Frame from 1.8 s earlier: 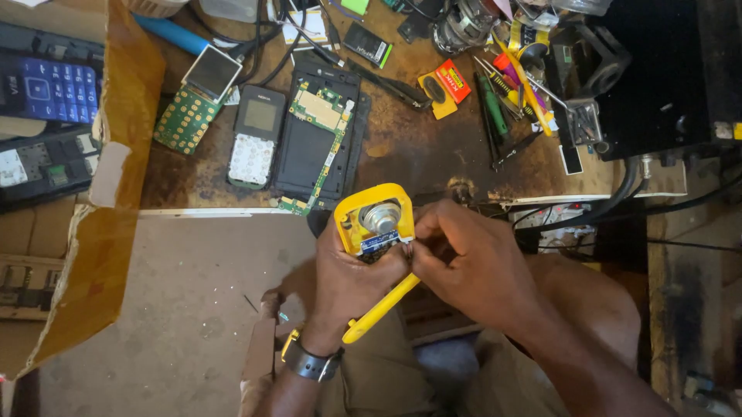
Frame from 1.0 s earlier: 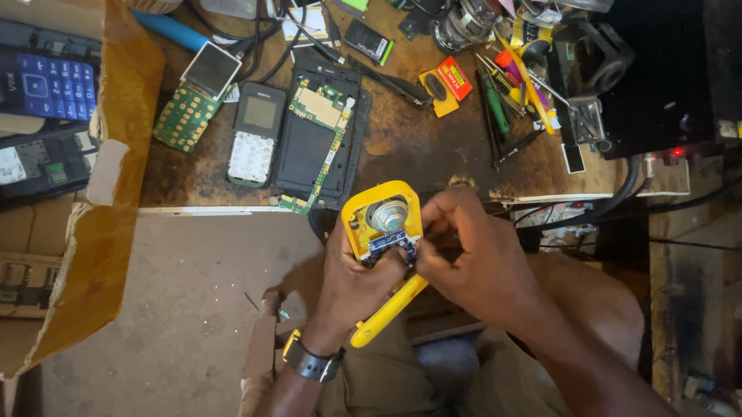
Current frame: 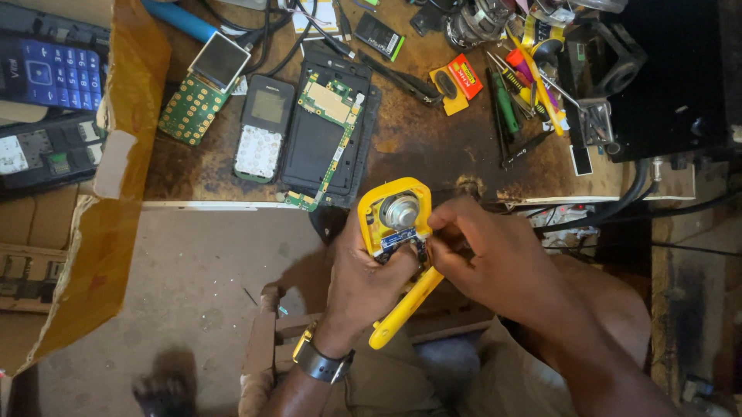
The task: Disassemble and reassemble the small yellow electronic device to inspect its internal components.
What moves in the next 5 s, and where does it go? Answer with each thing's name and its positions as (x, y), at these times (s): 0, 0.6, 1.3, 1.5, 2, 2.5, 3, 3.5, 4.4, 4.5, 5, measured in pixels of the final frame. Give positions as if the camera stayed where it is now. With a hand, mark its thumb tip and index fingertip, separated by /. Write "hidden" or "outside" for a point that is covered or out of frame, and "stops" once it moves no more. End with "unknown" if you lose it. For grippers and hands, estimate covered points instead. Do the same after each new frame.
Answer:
yellow device body with speaker and circuit board: (397, 226) (400, 230) (386, 228) (385, 227) (385, 229) (373, 221) (389, 229) (400, 234) (396, 232) (391, 231) (379, 223)
yellow device back cover: (406, 308) (407, 313) (407, 297) (409, 297) (412, 298) (413, 278) (431, 278) (435, 279) (433, 271) stops
left hand: (416, 249)/(400, 207) (408, 256)/(405, 218) (410, 247)/(380, 205) (408, 248)/(378, 205) (411, 251)/(380, 210) (391, 238)/(369, 207) (400, 243)/(377, 215) (417, 248)/(383, 212) (412, 247)/(376, 219) (413, 246)/(373, 216) (402, 237)/(370, 203)
right hand: (435, 252)/(436, 226) (423, 247)/(432, 232) (417, 242)/(408, 219) (415, 242)/(407, 224) (416, 234)/(407, 222) (416, 239)/(413, 211) (423, 232)/(425, 227) (427, 234)/(431, 235) (422, 233)/(427, 235) (420, 235)/(425, 235) (427, 230)/(430, 223)

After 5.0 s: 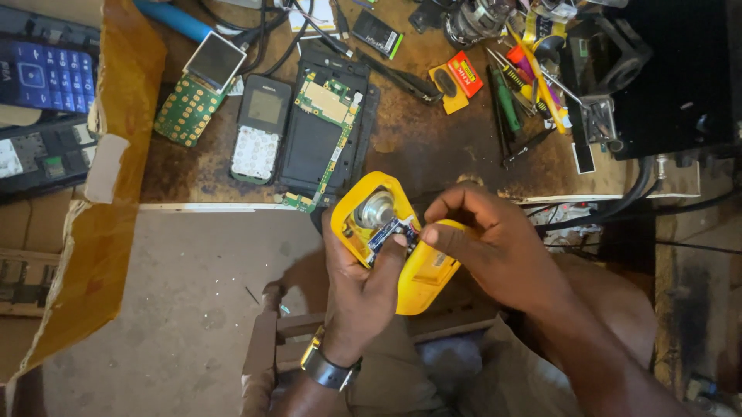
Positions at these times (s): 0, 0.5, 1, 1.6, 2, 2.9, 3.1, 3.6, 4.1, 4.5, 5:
yellow device body with speaker and circuit board: (378, 225) (377, 223) (375, 226) (359, 212) (354, 200) (352, 209) (352, 204) (348, 216) (328, 201) (323, 213) (303, 204)
yellow device back cover: (427, 271) (426, 271) (426, 279) (412, 277) (410, 262) (410, 265) (410, 269) (413, 289) (375, 233) (375, 223) (337, 242)
left hand: (401, 239)/(369, 204) (404, 241)/(368, 198) (408, 241)/(370, 205) (394, 221)/(377, 196) (389, 210)/(362, 178) (391, 214)/(367, 187) (395, 213)/(382, 201) (398, 225)/(366, 197) (296, 230)/(339, 183) (301, 246)/(350, 183) (247, 241)/(339, 193)
right hand: (426, 232)/(430, 224) (425, 226)/(422, 227) (422, 228)/(419, 231) (409, 219)/(407, 223) (402, 206)/(403, 210) (405, 211)/(403, 212) (408, 213)/(404, 215) (417, 221)/(404, 224) (424, 182)/(407, 190) (428, 185)/(406, 197) (398, 230)/(394, 220)

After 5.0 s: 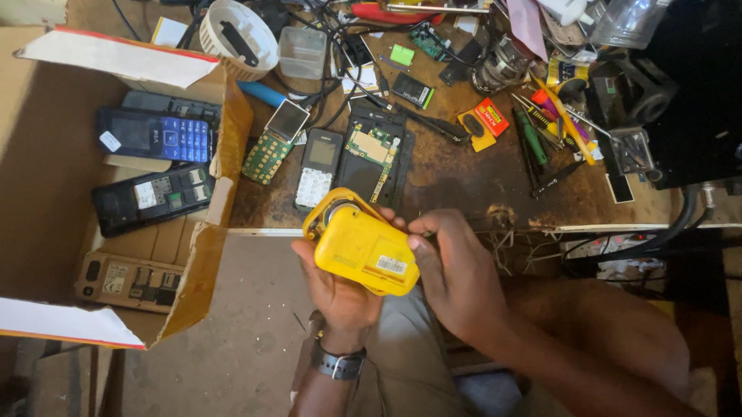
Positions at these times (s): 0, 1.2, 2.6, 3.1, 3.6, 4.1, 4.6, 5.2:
yellow device body with speaker and circuit board: (340, 218) (360, 242) (362, 262) (366, 250) (371, 246) (373, 242) (369, 230) (364, 234)
yellow device back cover: (368, 250) (378, 245) (357, 271) (361, 259) (367, 257) (370, 256) (364, 239) (359, 241)
left hand: (295, 246)/(370, 209) (327, 265)/(383, 214) (333, 266)/(366, 235) (343, 260)/(367, 229) (365, 262)/(380, 230) (360, 253)/(376, 214) (338, 235)/(360, 194) (359, 237)/(364, 192)
right hand: (419, 240)/(418, 232) (377, 300)/(406, 228) (383, 340)/(398, 269) (398, 302)/(404, 265) (400, 288)/(401, 263) (406, 277)/(403, 271) (396, 287)/(390, 250) (398, 279)/(389, 250)

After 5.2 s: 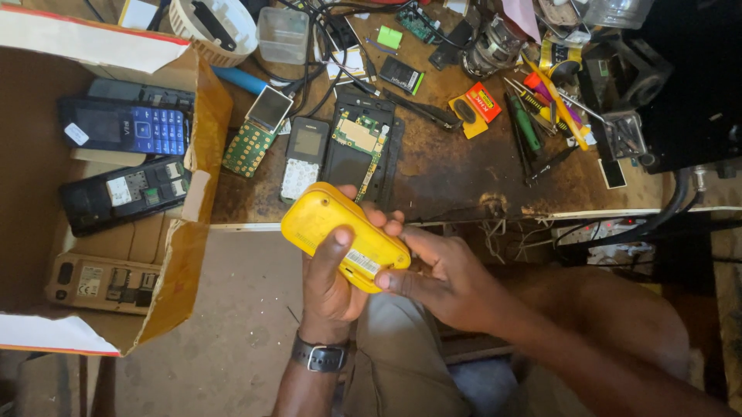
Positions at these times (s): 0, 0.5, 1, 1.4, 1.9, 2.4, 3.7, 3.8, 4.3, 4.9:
yellow device body with speaker and circuit board: (349, 232) (345, 240) (336, 237) (343, 242) (345, 240) (345, 242) (362, 241) (357, 240) (355, 237) (353, 236)
yellow device back cover: (344, 240) (349, 237) (343, 235) (350, 239) (352, 238) (358, 241) (413, 200) (406, 196) (398, 184) (397, 185)
left hand: (343, 236)/(348, 187) (273, 234)/(359, 182) (271, 247)/(345, 182) (286, 255)/(357, 188) (286, 250)/(359, 188) (288, 245)/(362, 185) (293, 225)/(377, 192) (288, 226)/(368, 189) (284, 229)/(359, 181) (280, 228)/(358, 181)
right hand: (385, 278)/(376, 247) (384, 270)/(375, 269) (368, 294)/(383, 262) (366, 306)/(386, 268) (372, 303)/(391, 268) (402, 257)/(407, 248) (442, 215)/(431, 215) (454, 199)/(442, 198) (483, 132)/(472, 118) (472, 119)/(473, 116)

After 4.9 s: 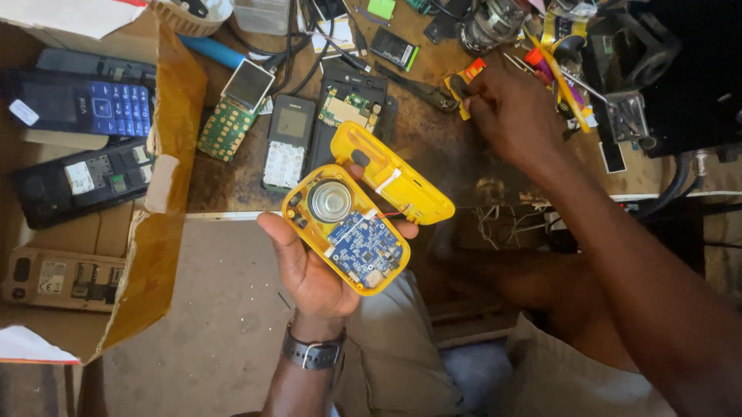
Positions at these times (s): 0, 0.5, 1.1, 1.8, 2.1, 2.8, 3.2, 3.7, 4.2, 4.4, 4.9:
yellow device body with speaker and circuit board: (345, 229) (346, 230) (431, 267) (416, 257) (410, 254) (404, 250) (400, 244) (398, 244) (394, 245) (394, 247) (406, 254)
yellow device back cover: (393, 174) (393, 175) (490, 242) (474, 224) (466, 219) (459, 210) (447, 195) (421, 180) (426, 187) (427, 190) (447, 204)
small dark oval mesh piece: (458, 87) (458, 87) (461, 83) (461, 82) (467, 78) (481, 67) (490, 59) (422, 167) (461, 154) (457, 161) (485, 158)
left hand: (266, 222)/(350, 169) (266, 223)/(352, 168) (382, 230)/(461, 224) (365, 223)/(440, 206) (355, 223)/(431, 200) (344, 220)/(421, 193) (344, 229)/(414, 187) (346, 246)/(418, 207) (344, 252)/(406, 197) (345, 250)/(405, 197) (353, 234)/(429, 217)
right hand: (472, 100)/(473, 98) (496, 84)/(495, 95) (464, 95)/(466, 89) (463, 87)/(488, 113) (467, 92)/(477, 89) (472, 95)/(478, 90) (511, 62)/(505, 70) (446, 174)/(449, 178) (487, 167)/(490, 160) (482, 171)/(466, 166) (524, 133)/(517, 127)

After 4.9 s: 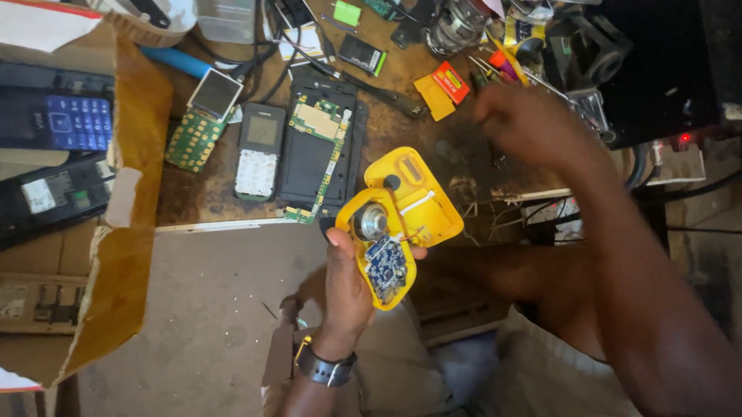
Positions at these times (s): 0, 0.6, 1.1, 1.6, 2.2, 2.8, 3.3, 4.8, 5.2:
yellow device body with speaker and circuit board: (378, 248) (380, 250) (374, 249) (379, 251) (370, 250) (363, 249) (367, 251) (408, 260) (405, 258)
yellow device back cover: (415, 197) (419, 199) (407, 193) (405, 189) (395, 190) (390, 188) (399, 192) (427, 214) (421, 213)
yellow toothbrush: (512, 64) (520, 69) (468, 170) (438, 205) (437, 206) (428, 198) (442, 200) (435, 209) (436, 211)
left hand: (325, 231)/(400, 210) (334, 242)/(391, 200) (331, 248)/(379, 196) (343, 268)/(376, 194) (335, 266)/(356, 195) (327, 264)/(356, 193) (333, 263)/(359, 193) (389, 239)/(408, 214) (384, 239)/(400, 213)
right hand: (487, 127)/(481, 121) (531, 101)/(536, 98) (510, 195)/(501, 191) (456, 249)/(470, 260) (457, 254)/(472, 267) (455, 246)/(462, 252) (467, 234)/(490, 257) (463, 269)/(437, 222) (466, 266)/(437, 223)

